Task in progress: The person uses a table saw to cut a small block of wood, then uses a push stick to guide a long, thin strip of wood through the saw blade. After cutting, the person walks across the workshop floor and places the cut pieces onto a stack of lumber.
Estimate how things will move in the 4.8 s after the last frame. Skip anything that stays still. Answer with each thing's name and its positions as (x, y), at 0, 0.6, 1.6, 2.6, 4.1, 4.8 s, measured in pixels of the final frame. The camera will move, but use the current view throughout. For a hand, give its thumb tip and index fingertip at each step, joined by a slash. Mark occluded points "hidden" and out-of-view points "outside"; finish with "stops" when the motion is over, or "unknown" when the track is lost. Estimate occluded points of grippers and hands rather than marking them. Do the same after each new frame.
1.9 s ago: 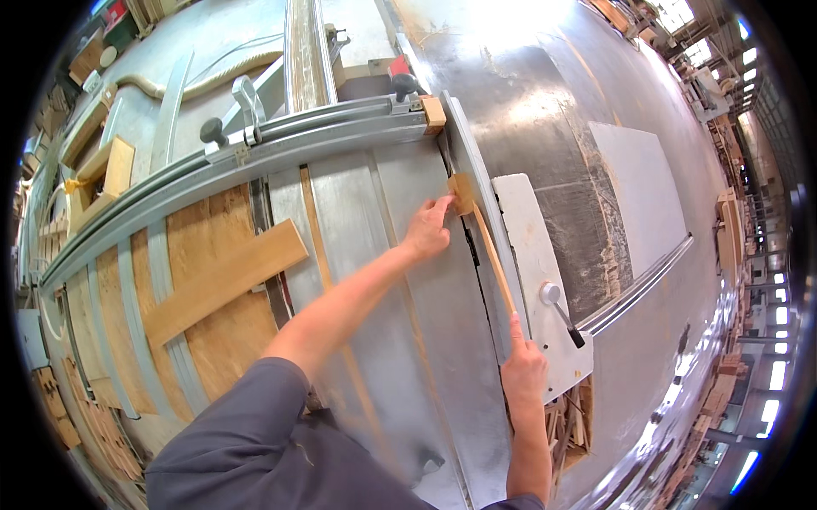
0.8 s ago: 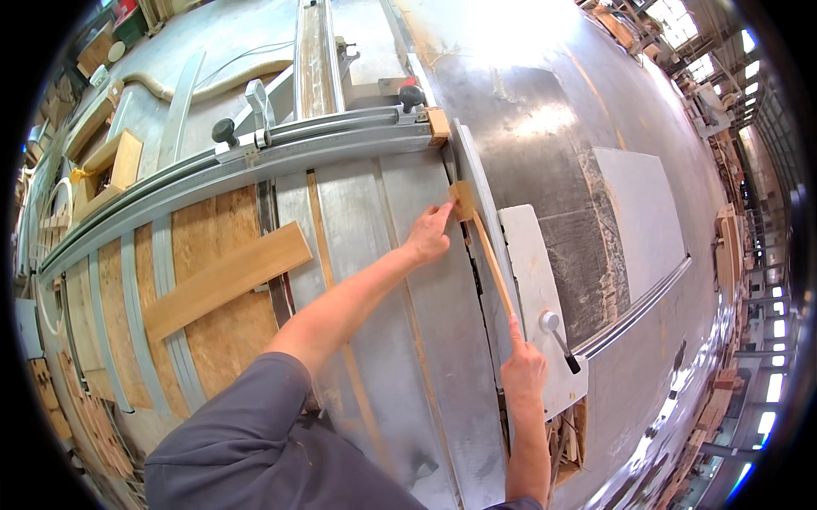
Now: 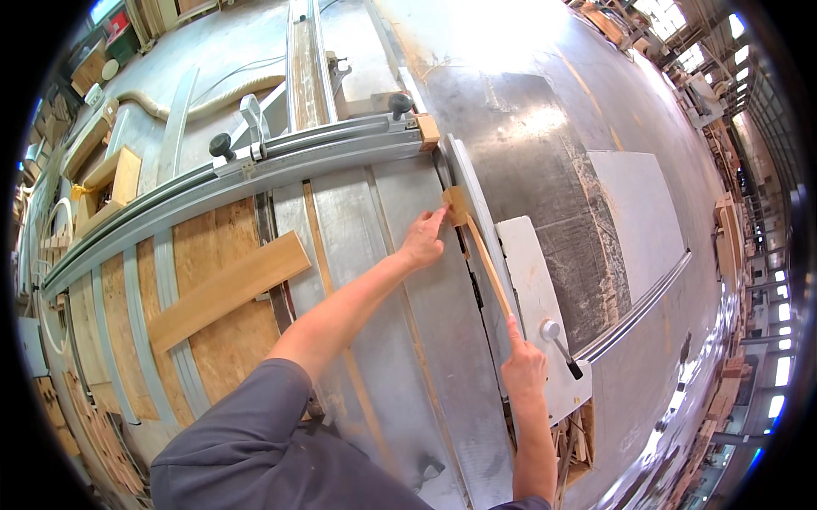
small wooden block: (454, 205) (454, 203) (450, 200) (449, 200) (448, 196) (443, 189)
thin wooden push stick: (489, 265) (489, 263) (482, 258) (476, 261) (479, 254) (479, 245)
left hand: (431, 240)/(444, 205) (430, 237)/(443, 201) (427, 234)/(439, 199) (421, 237)/(436, 198) (424, 234)/(435, 194) (424, 225)/(433, 189)
right hand: (518, 354)/(511, 317) (517, 349)/(510, 312) (511, 345)/(504, 306) (500, 341)/(497, 308) (505, 336)/(500, 301) (509, 328)/(501, 291)

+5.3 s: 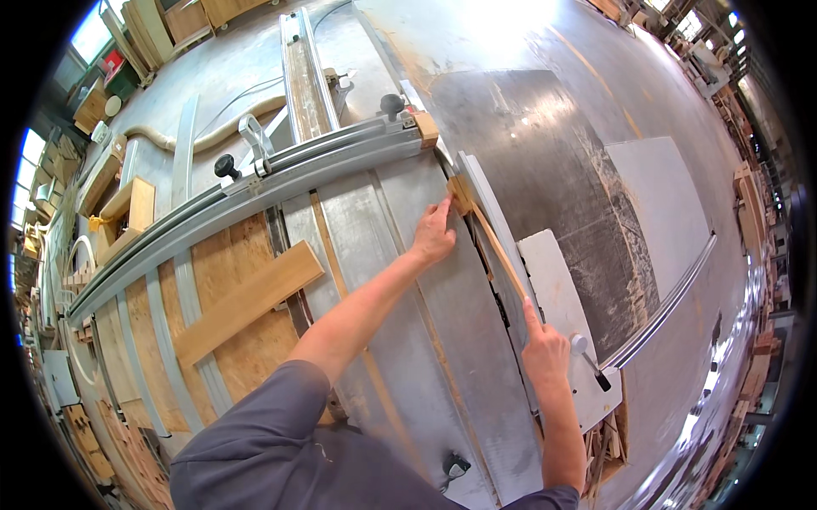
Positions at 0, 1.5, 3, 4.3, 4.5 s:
small wooden block: (460, 194) (460, 195) (419, 255) stops
thin wooden push stick: (502, 252) (512, 257) (509, 220) (518, 236) (520, 240)
left hand: (449, 230)/(449, 194) (466, 208)/(455, 190) (421, 274)/(401, 258) (419, 273)/(406, 233) (419, 274)/(405, 234)
right hand: (538, 338)/(528, 299) (546, 339)/(534, 298) (538, 294)/(524, 247) (550, 313)/(533, 270) (553, 320)/(536, 279)

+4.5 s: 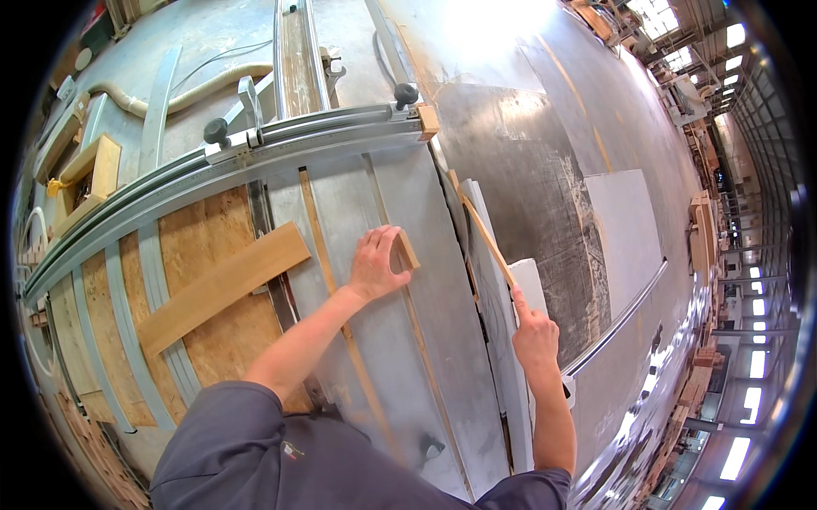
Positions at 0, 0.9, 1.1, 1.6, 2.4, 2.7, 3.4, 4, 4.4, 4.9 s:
small wooden block: (406, 250) (405, 249) (406, 249) (408, 250) (400, 253) (399, 254) (411, 361) (328, 478) (253, 485) (234, 489)
small wooden block: (453, 180) (449, 175) (446, 169) (445, 148) (445, 148) (444, 150) (420, 376) (337, 483) (257, 488) hidden
thin wooden push stick: (489, 241) (482, 238) (483, 232) (496, 182) (534, 151) stops
left hand: (404, 269)/(398, 229) (405, 268)/(398, 230) (406, 268)/(397, 229) (407, 270)/(398, 231) (405, 274)/(390, 233) (405, 274)/(388, 232) (399, 383)/(415, 328) (339, 496)/(330, 462) (255, 494)/(254, 469) (231, 490)/(235, 480)
right hand: (528, 324)/(517, 286) (512, 323)/(505, 284) (514, 315)/(506, 275) (527, 238)/(518, 204) (456, 142)/(469, 140) (453, 141)/(456, 137) (434, 359)/(435, 350) (340, 473)/(344, 462) (302, 461)/(304, 458) (391, 447)/(386, 446)

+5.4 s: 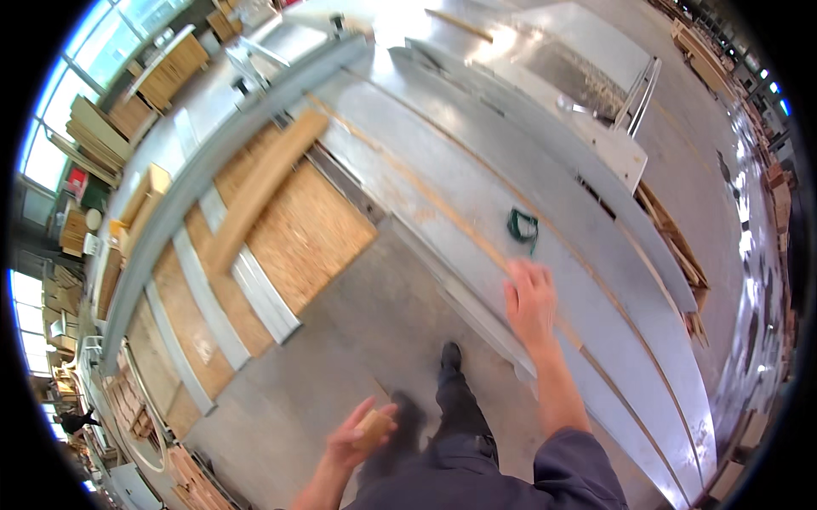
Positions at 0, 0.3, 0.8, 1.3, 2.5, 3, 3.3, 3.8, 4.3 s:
small wooden block: (371, 428) (414, 434) (488, 435) hidden hidden outside outside (131, 464) (92, 397)
long wooden plank: (263, 186) (263, 186) (263, 186) (263, 186) (120, 266) (103, 426) (118, 422) (87, 383) (81, 327)
green and black tape measure: (522, 226) (521, 231) (477, 455) (322, 447) outside outside outside (132, 470) hidden
left hand: (358, 433)/(376, 403) (362, 407)/(387, 378) (476, 452)/(494, 420) (319, 438)/(342, 432) outside/(239, 506) outside outside (131, 474)/(132, 457) (90, 403)/(94, 396)
right hand: (505, 284)/(508, 264) (511, 248)/(515, 225) (462, 447)/(474, 423) (306, 455)/(301, 426) (116, 292)/(107, 267) (91, 431)/(96, 433) (109, 430)/(114, 428) (78, 387)/(82, 386) (69, 321)/(71, 321)

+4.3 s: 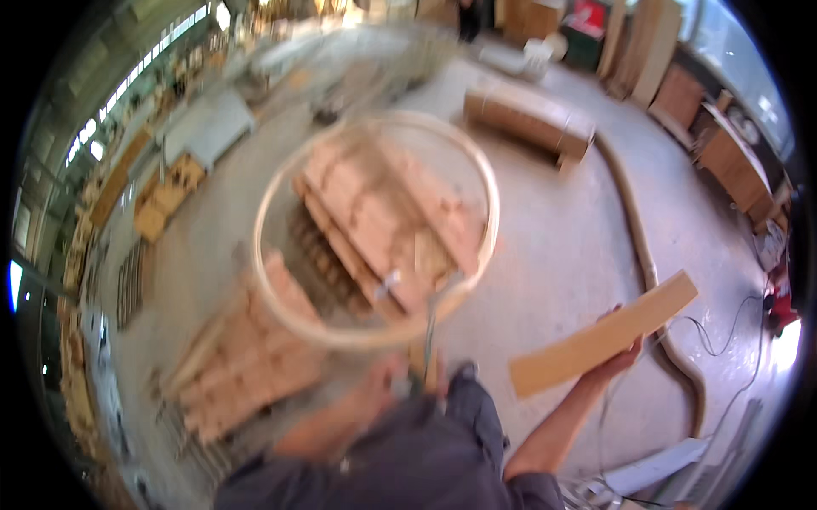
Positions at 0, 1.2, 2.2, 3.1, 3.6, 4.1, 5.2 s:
small wooden block: (421, 361) hidden (409, 44) outside outside outside (351, 3)
small wooden block: hidden hidden hidden outside hidden hidden (353, 3)
long wooden plank: (606, 337) (603, 115) (486, 35) (469, 18) (461, 20) (434, 15) (368, 3)
green and black tape measure: hidden (478, 168) (414, 47) outside outside outside (356, 1)
left hand: (400, 363)/(422, 345) (470, 159)/(466, 161) (414, 44)/(411, 45) outside outside outside (353, 1)/(349, 6)
right hand: (645, 333)/(632, 308) (611, 102)/(606, 105) (489, 25)/(487, 29) (473, 12)/(470, 13) (468, 15)/(466, 15) (439, 10)/(439, 11) outside/(365, 3)

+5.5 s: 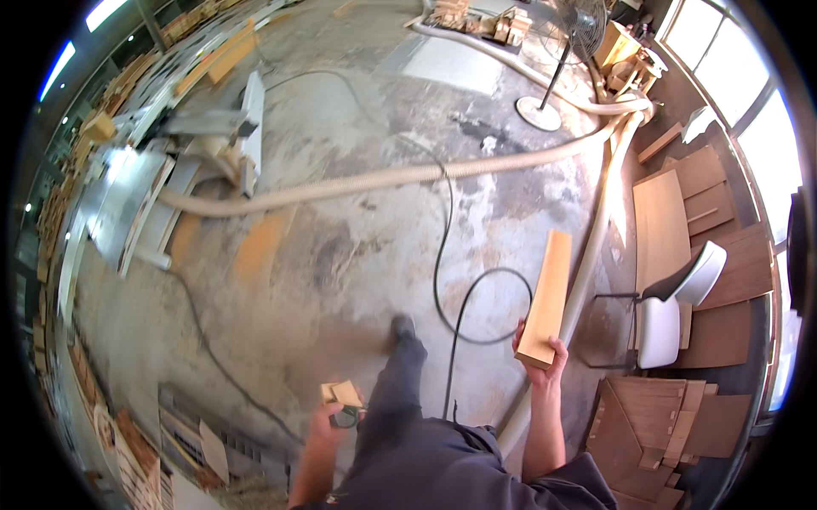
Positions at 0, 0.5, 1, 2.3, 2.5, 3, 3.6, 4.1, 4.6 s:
small wooden block: (331, 394) (387, 115) (424, 57) outside outside hidden hidden outside (442, 11)
small wooden block: (347, 394) (400, 118) (433, 59) outside outside hidden hidden hidden hidden
long wooden plank: (546, 300) (520, 181) (506, 87) (488, 15) (489, 14) (492, 21) hidden hidden hidden
green and black tape measure: (343, 417) (396, 131) (432, 62) outside outside hidden hidden outside (403, 9)
left hand: (340, 405)/(339, 376) (394, 119)/(395, 111) (428, 56)/(426, 58) outside outside outside outside outside (444, 9)/(443, 17)
right hand: (555, 339)/(538, 318) (534, 206)/(521, 210) (515, 94)/(509, 100) (491, 16)/(491, 20) (489, 15)/(493, 19) (489, 25)/(494, 25) outside outside (407, 6)/(406, 12)

